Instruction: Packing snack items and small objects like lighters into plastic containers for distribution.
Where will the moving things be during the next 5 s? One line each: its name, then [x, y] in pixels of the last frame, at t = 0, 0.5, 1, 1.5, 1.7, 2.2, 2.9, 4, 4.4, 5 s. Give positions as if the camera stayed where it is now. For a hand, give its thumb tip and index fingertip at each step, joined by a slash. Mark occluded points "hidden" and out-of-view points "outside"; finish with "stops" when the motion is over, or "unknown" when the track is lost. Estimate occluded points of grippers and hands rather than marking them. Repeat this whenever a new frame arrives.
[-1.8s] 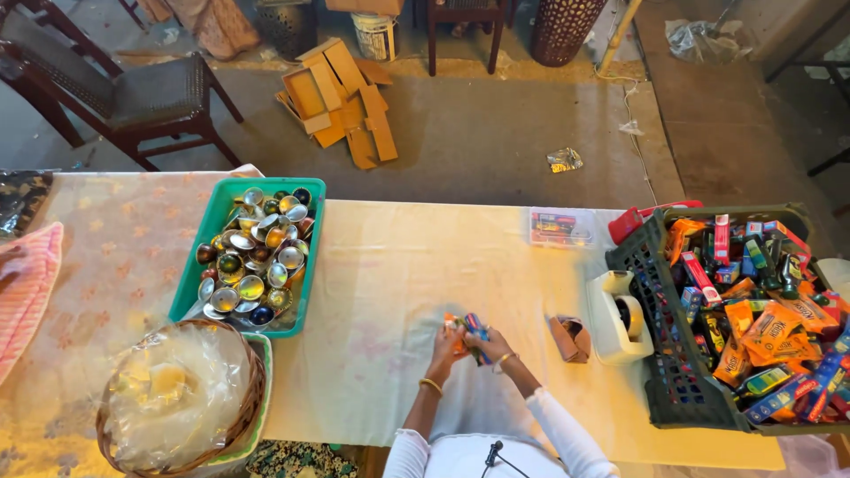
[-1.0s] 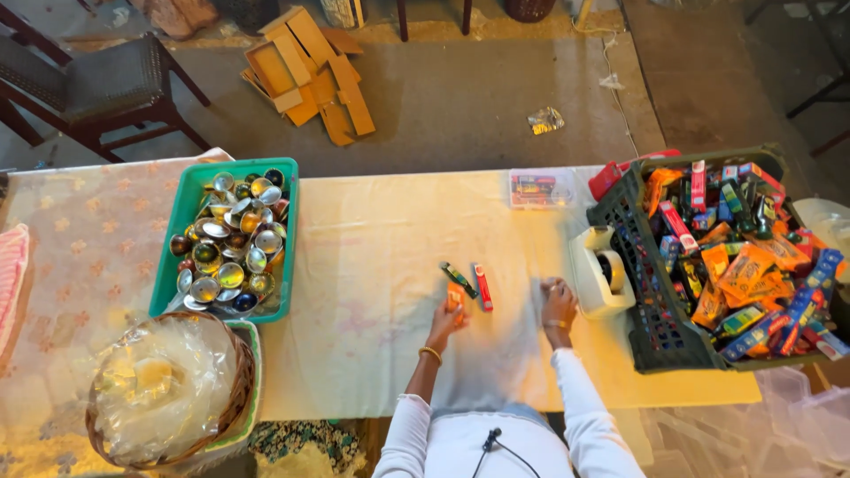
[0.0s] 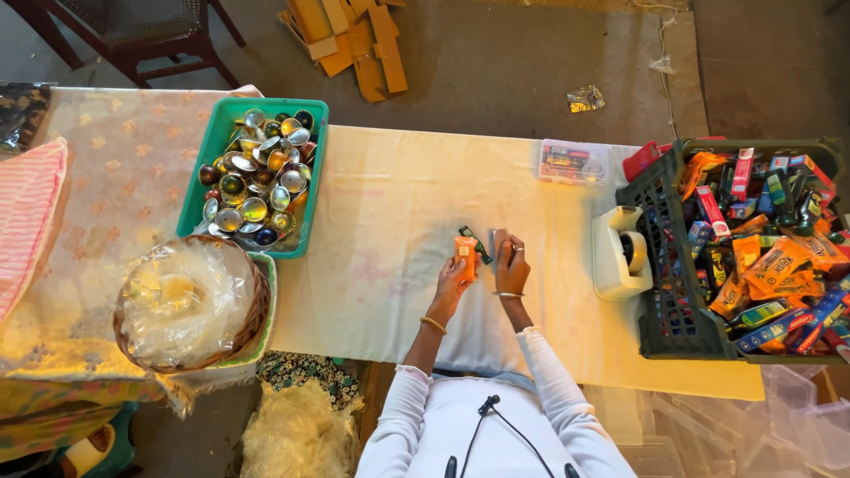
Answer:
small orange biscuit packet: [465, 259] [467, 281] [476, 254] [479, 267] [463, 271] [464, 276] [465, 282] [468, 274] [469, 271] [448, 256]
small pinkish-brown cloth: [498, 246] [477, 252] [464, 265] [472, 268] [476, 269] [459, 262] [462, 265] [476, 254] [481, 250] [463, 270]
left hand: [464, 259]/[470, 253] [469, 264]/[476, 263] [470, 263]/[449, 245] [487, 285]/[475, 247] [478, 276]/[465, 252] [445, 261]/[461, 255] [453, 264]/[470, 263] [460, 259]/[470, 265] [472, 267]/[473, 260] [456, 265]/[455, 258]
right hand: [503, 241]/[505, 236] [477, 251]/[480, 250] [478, 252]/[470, 250] [490, 249]/[487, 268] [491, 256]/[483, 277] [456, 268]/[457, 256] [469, 254]/[468, 256] [464, 258]/[466, 252] [492, 246]/[492, 249] [467, 263]/[469, 256]

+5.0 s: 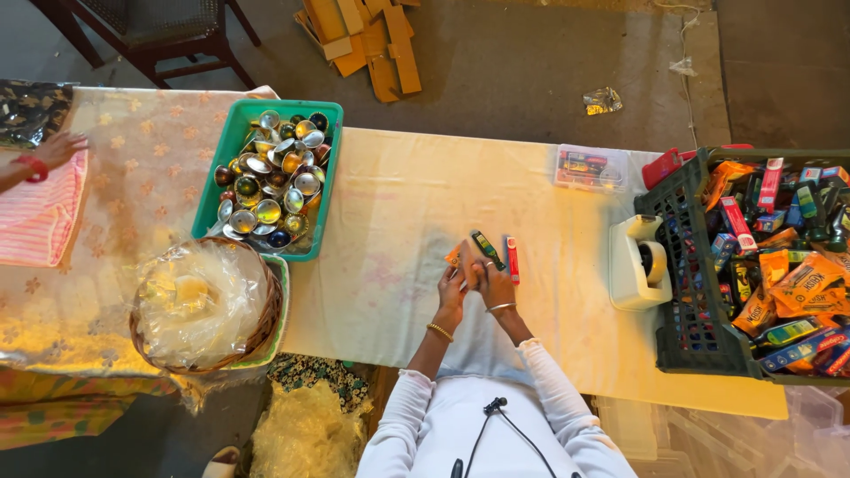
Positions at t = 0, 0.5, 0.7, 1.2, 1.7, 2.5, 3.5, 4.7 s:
small orange biscuit packet: [457, 256] [469, 264] [475, 267] [489, 276] [483, 283] [474, 293] [482, 293] [460, 250]
small pinkish-brown cloth: [471, 271] [472, 256] [478, 260] [499, 256] [454, 257] [472, 260] [480, 259] [459, 262]
left hand: [464, 265]/[464, 258] [478, 281]/[478, 264] [485, 288]/[485, 273] [489, 285]/[489, 263] [458, 262]/[473, 254] [468, 268]/[484, 271] [482, 273]/[487, 273] [436, 251]/[466, 245]
right hand: [476, 264]/[478, 256] [474, 264]/[483, 241] [478, 259]/[482, 250] [508, 249]/[509, 253] [464, 269]/[461, 249] [475, 266]/[485, 250] [487, 266]/[494, 249] [469, 272]/[467, 256]

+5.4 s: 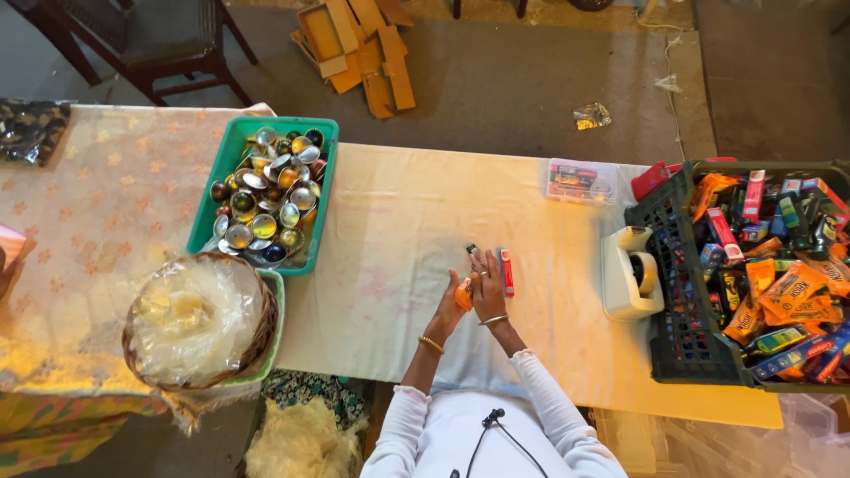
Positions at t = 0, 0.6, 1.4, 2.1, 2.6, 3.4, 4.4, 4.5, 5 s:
small orange biscuit packet: [464, 296] [464, 292] [465, 286] [482, 263] [450, 280] hidden hidden [477, 264] [467, 298]
small pinkish-brown cloth: hidden hidden [489, 270] hidden hidden [467, 273] hidden hidden [486, 274]
left hand: [449, 270]/[478, 272] [467, 277]/[481, 275] [475, 285]/[473, 278] [445, 263]/[481, 258] [431, 270]/[469, 260] [454, 275]/[460, 269] [455, 271]/[481, 268] [449, 269]/[478, 264] [472, 284]/[481, 288]
right hand: [471, 275]/[470, 255] [470, 287]/[472, 264] [486, 274]/[487, 260] [460, 283]/[459, 260] [457, 287]/[460, 263] [470, 274]/[466, 262] [473, 278]/[476, 257] [461, 287]/[467, 262] [481, 278]/[485, 266]

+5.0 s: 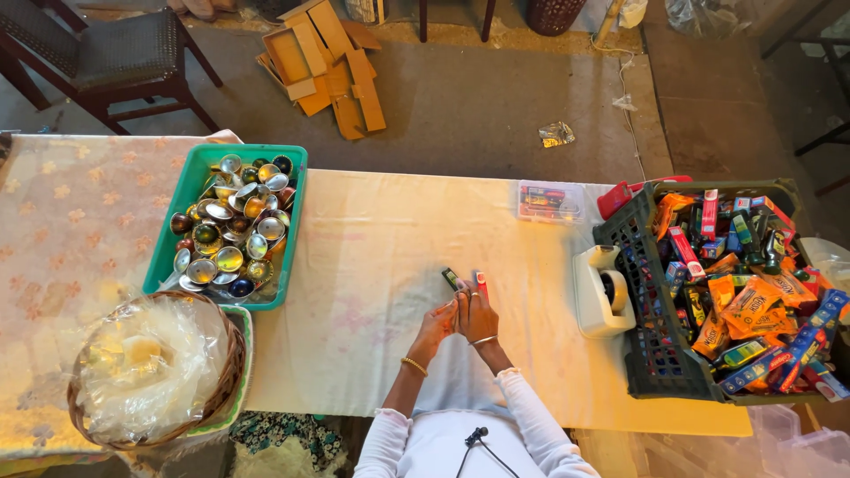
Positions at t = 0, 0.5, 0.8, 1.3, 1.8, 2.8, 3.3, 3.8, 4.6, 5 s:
small orange biscuit packet: [448, 313] [395, 278] stops
small dark green bottle: [454, 281] [454, 281] [454, 295] [453, 315] [458, 307] [459, 304] [452, 308] [449, 303] stops
small pinkish-brown cloth: [465, 288] [483, 284] [452, 273] [462, 286] [470, 285] [478, 298] [454, 300] [451, 313] [462, 301] [460, 302]
left hand: [452, 299]/[460, 302] [399, 299]/[405, 301] [409, 299]/[417, 294] [441, 305]/[444, 303] [467, 308]/[466, 304] [453, 303]/[454, 304] [444, 295]/[447, 308] [441, 290]/[445, 301] [433, 289]/[438, 284] [447, 297]/[446, 289]
right hand: [461, 293]/[464, 281] [471, 286]/[487, 277] [440, 294]/[446, 275] [450, 292]/[466, 272] [482, 270]/[482, 274] [473, 279]/[479, 275] [446, 297]/[449, 291] [457, 294]/[463, 298] [457, 293]/[454, 301] [459, 285]/[456, 295]

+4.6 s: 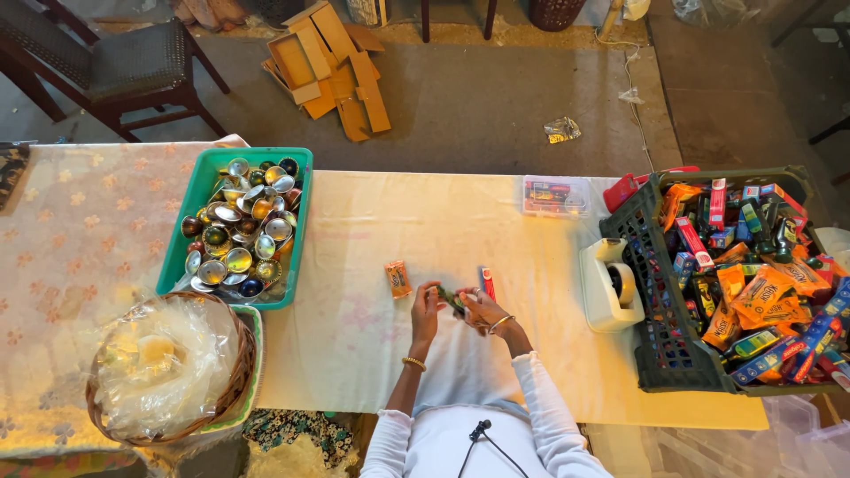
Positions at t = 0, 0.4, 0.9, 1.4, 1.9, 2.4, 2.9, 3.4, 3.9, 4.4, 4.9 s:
small dark green bottle: [450, 300] [449, 295] [440, 302] [469, 313] [466, 302] [465, 306] [455, 280] [493, 286] [457, 296] [453, 309] [440, 312]
small pinkish-brown cloth: [466, 300] [465, 302] [476, 288] [482, 284] [483, 286] [476, 293] [488, 293] [480, 298] [465, 300] [467, 312] [451, 316]
left hand: [437, 288]/[442, 284] [451, 297]/[450, 289] [436, 292]/[438, 280] [464, 303]/[474, 320] [472, 310]/[461, 305] [461, 302]/[457, 306] [441, 292]/[447, 297] [470, 314]/[472, 309] [455, 297]/[447, 274] [453, 303]/[443, 300] [438, 297]/[437, 308]
right hand: [461, 292]/[458, 300] [463, 285]/[461, 294] [500, 274]/[479, 275] [487, 271]/[483, 272] [483, 274]/[487, 275] [475, 279]/[478, 287] [510, 275]/[487, 274] [493, 278]/[483, 282] [471, 280]/[461, 308] [461, 295]/[465, 315] [436, 332]/[447, 316]

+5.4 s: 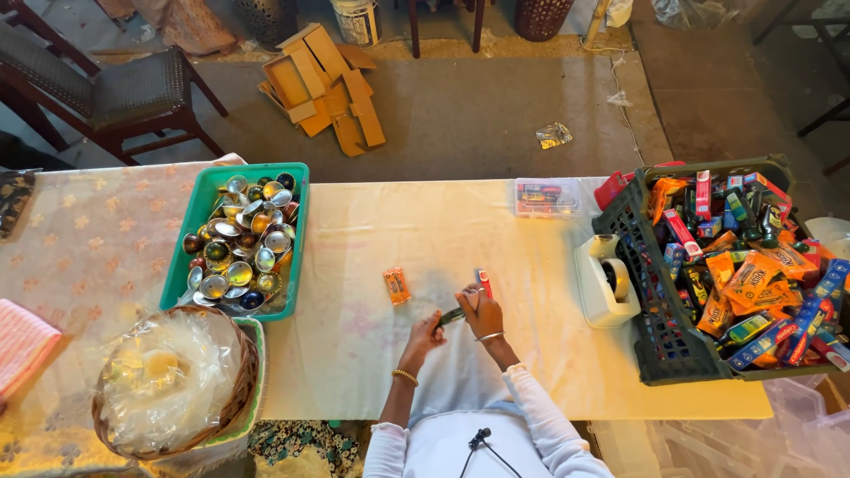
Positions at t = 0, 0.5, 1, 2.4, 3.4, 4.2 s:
small dark green bottle: [453, 315] [451, 304] [434, 291] [465, 319] [475, 298] [467, 320]
small pinkish-brown cloth: [471, 295] [479, 291] [473, 293] [484, 298] [471, 313] [465, 329]
left hand: [438, 308]/[442, 321] [447, 303]/[450, 301] [445, 307]/[442, 298] [455, 315]/[457, 325] [467, 320]/[461, 311] [441, 308]/[440, 305]
right hand: [455, 292]/[462, 295] [466, 289]/[471, 289] [477, 286]/[475, 278] [485, 282]/[482, 295] [472, 288]/[459, 297] [455, 306]/[454, 315]

